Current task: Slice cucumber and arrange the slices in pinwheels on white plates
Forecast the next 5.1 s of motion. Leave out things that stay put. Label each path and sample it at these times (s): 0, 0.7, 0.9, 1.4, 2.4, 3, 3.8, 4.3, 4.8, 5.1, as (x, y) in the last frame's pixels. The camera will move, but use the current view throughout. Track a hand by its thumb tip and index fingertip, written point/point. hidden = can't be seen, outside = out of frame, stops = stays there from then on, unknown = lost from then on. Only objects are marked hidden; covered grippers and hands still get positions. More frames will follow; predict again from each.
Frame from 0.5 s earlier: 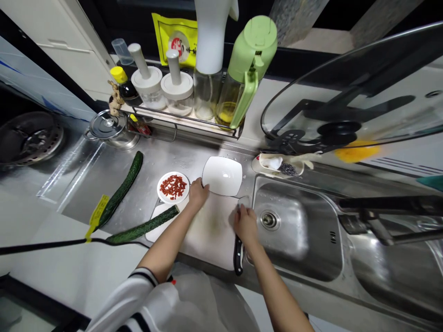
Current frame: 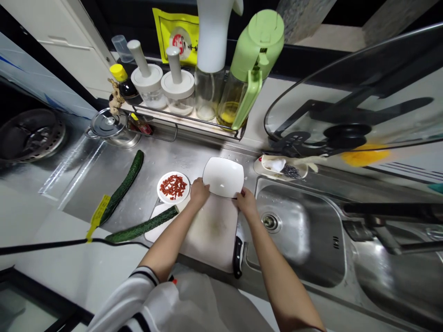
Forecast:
white square plate: (223, 177) (218, 217) stops
thin cucumber slices: hidden hidden hidden hidden (192, 208) (202, 216) (210, 226) (218, 218) (222, 206) (223, 199)
left hand: (208, 186)/(204, 182) (200, 227)/(200, 220) (200, 227)/(199, 220) (188, 211)/(190, 204) (190, 208)/(192, 205) (201, 216)/(202, 214) (213, 218)/(214, 226) (218, 212)/(218, 210) (223, 195)/(224, 196) (223, 196)/(223, 193)
right hand: (239, 194)/(236, 193) (234, 234)/(238, 230) (232, 235)/(239, 231) (233, 237)/(240, 233) (233, 236)/(238, 234) (228, 230)/(231, 221) (217, 230)/(214, 231) (224, 220)/(222, 222) (228, 205)/(225, 204) (227, 204)/(224, 205)

